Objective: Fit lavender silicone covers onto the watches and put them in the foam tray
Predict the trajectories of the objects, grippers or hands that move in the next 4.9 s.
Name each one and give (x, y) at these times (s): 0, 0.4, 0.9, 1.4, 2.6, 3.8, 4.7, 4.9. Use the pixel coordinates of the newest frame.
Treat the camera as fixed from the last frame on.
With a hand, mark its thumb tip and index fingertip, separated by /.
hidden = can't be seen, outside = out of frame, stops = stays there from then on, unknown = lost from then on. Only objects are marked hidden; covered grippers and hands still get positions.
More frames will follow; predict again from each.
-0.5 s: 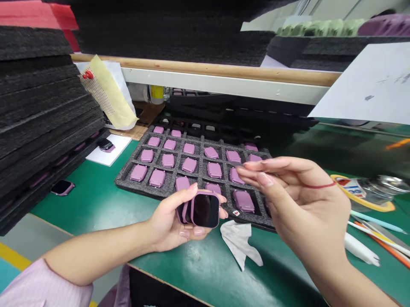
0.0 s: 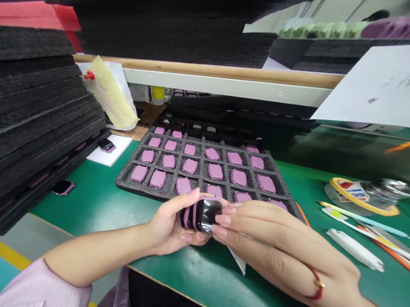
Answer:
lavender smartwatch: (208, 215) (207, 219) (211, 216) (227, 145) (232, 145) stops
lavender smartwatch: (192, 215) (193, 218) (192, 217) (195, 209) (206, 212) (205, 211) (208, 186) (208, 149)
lavender smartwatch: (183, 216) (184, 215) (183, 217) (186, 212) (189, 218) (188, 217) (192, 213) (191, 204)
clear screen film: hidden hidden hidden hidden (234, 190) (208, 210) hidden hidden
left hand: (203, 189)/(220, 211) (211, 192)/(215, 214) (206, 187)/(221, 213) (209, 193)/(205, 201) (205, 182)/(227, 207) (202, 181)/(214, 213) (204, 177)/(208, 204) (226, 202)/(205, 208)
right hand: (249, 237)/(217, 230) (206, 234)/(205, 209) (207, 228)/(210, 196) (221, 148)/(224, 142) (249, 179)/(248, 193) (223, 235)/(203, 225) (204, 193)/(199, 172) (202, 153)/(206, 147)

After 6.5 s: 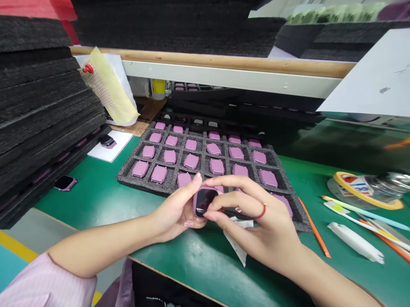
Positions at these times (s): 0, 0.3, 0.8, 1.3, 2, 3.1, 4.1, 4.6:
lavender smartwatch: (206, 202) (208, 209) (209, 210) (208, 207) (210, 218) (206, 139) (193, 131) (193, 131)
clear screen film: (206, 201) (239, 181) (233, 189) (208, 207) hidden hidden hidden hidden
left hand: (208, 172)/(217, 201) (208, 173)/(229, 203) (207, 174)/(225, 203) (206, 174)/(222, 202) (220, 193)/(217, 206) (211, 178)/(208, 196) (224, 187)/(212, 205) (223, 189)/(211, 206)
right hand: (211, 206)/(213, 211) (259, 172)/(262, 184) (246, 210)/(235, 205) (219, 224)/(203, 220) (203, 229)/(204, 199) (200, 146)/(203, 135) (208, 121)/(209, 116) (223, 123)/(225, 119)

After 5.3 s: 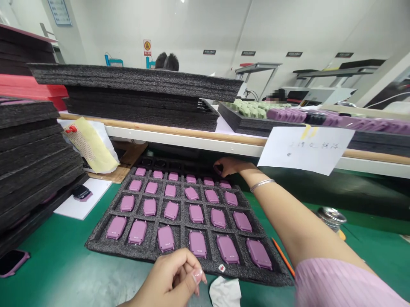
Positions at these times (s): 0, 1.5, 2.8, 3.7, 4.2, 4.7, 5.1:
lavender smartwatch: hidden (216, 286) (204, 293) (212, 296) (214, 286) (214, 281) (211, 287)
lavender smartwatch: hidden (205, 282) (193, 284) (201, 296) (202, 280) (202, 275) (199, 282)
lavender smartwatch: hidden (193, 279) (181, 284) (189, 300) (188, 277) (190, 272) (188, 280)
left hand: (205, 265)/(199, 280) (192, 263)/(205, 268) outside/(208, 277) outside/(217, 266) outside/(214, 279) (214, 298)/(209, 269) (201, 270)/(198, 277)
right hand: (214, 170)/(213, 166) (188, 294)/(182, 254) outside/(183, 252) outside/(190, 219) outside/(203, 223) (188, 291)/(197, 221) (188, 290)/(196, 226)

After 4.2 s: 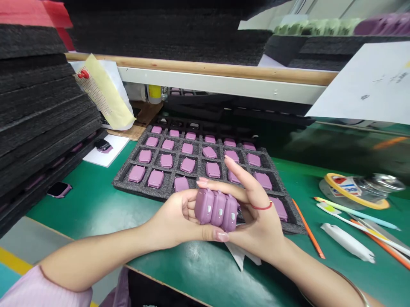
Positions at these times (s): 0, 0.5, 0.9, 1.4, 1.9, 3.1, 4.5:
lavender smartwatch: (231, 214) (230, 212) (226, 215) (230, 216) (221, 212) (220, 213) (219, 209)
lavender smartwatch: (218, 210) (218, 207) (215, 211) (217, 210) (209, 208) stops
lavender smartwatch: (204, 206) (206, 204) (203, 209) (204, 206) (196, 206) stops
white wiping cloth: (240, 255) (240, 255) (240, 255) (240, 255) (240, 255) (251, 213) (327, 214)
left hand: (236, 242)/(229, 212) (230, 222)/(224, 206) (219, 201)/(212, 210) (232, 231)/(218, 200) (230, 220)/(220, 198) (230, 232)/(218, 196) (231, 228)/(216, 202)
right hand: (201, 228)/(228, 159) (202, 219)/(221, 159) (201, 219)/(219, 161) (202, 223)/(218, 161) (196, 220)/(212, 161) (249, 221)/(241, 223) (314, 199)/(316, 202)

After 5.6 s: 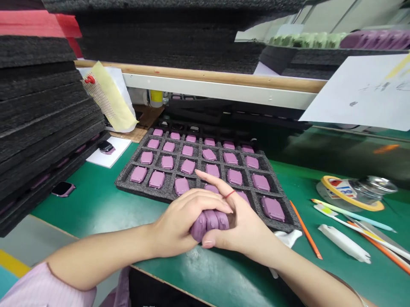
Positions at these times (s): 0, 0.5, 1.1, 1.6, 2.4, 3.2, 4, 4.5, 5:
lavender smartwatch: (222, 222) (210, 215) (210, 212) (205, 209) (210, 213) (206, 213) (203, 211) (206, 210) (221, 152)
lavender smartwatch: (211, 221) (199, 207) (193, 214) (189, 211) (193, 213) (187, 213) (186, 214) (188, 211) (192, 197)
lavender smartwatch: (199, 226) (190, 202) (185, 213) (182, 212) (185, 215) (180, 215) (178, 217) (181, 213) (182, 196)
clear screen film: hidden hidden (210, 212) (206, 209) (229, 195) (241, 179) (204, 210) hidden hidden
left hand: (224, 238)/(230, 211) (221, 208)/(219, 196) (205, 187)/(216, 203) (201, 181)/(218, 202) (208, 186)/(225, 204) (200, 185)/(224, 199) (201, 186)/(221, 199) (202, 181)/(208, 202) (211, 191)/(202, 194)
right hand: (196, 240)/(195, 171) (196, 217)/(194, 174) (216, 200)/(221, 207) (211, 212)/(215, 216) (237, 185)/(240, 195) (251, 192)/(257, 188) (216, 239)/(200, 224) (207, 221)/(206, 190) (219, 156)/(220, 148)

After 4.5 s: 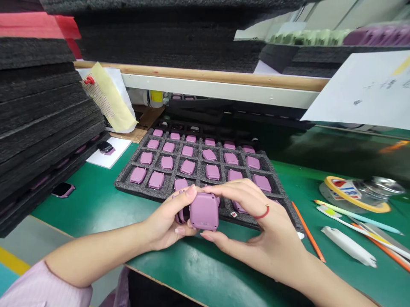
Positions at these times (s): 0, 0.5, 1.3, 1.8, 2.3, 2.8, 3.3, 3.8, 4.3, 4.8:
lavender smartwatch: (204, 211) (221, 152) hidden hidden hidden hidden hidden hidden hidden hidden
lavender smartwatch: (186, 212) (191, 198) (197, 204) (201, 209) (202, 211) (201, 210) (203, 211) (201, 208) (202, 211) (212, 164)
lavender smartwatch: (179, 215) (180, 197) (182, 211) (184, 215) (184, 215) (183, 215) (185, 215) (184, 215) (183, 215) (188, 208)
clear screen film: hidden hidden (198, 204) (223, 190) (231, 177) (222, 170) (232, 145) (201, 208) hidden hidden
left hand: (201, 183)/(207, 203) (210, 192)/(202, 195) (195, 174)/(209, 204) (199, 179)/(221, 205) (197, 179)/(222, 204) (197, 178)/(222, 206) (200, 179)/(222, 206) (198, 178)/(213, 208) (196, 179)/(211, 208) (205, 180)/(200, 201)
right hand: (206, 223)/(204, 192) (219, 157)/(221, 148) (196, 214)/(200, 193) (232, 181)/(232, 189) (240, 188)/(243, 189) (231, 188)/(226, 191) (237, 177)/(235, 161) (226, 234)/(199, 227) (198, 225)/(199, 193) (207, 171)/(208, 155)

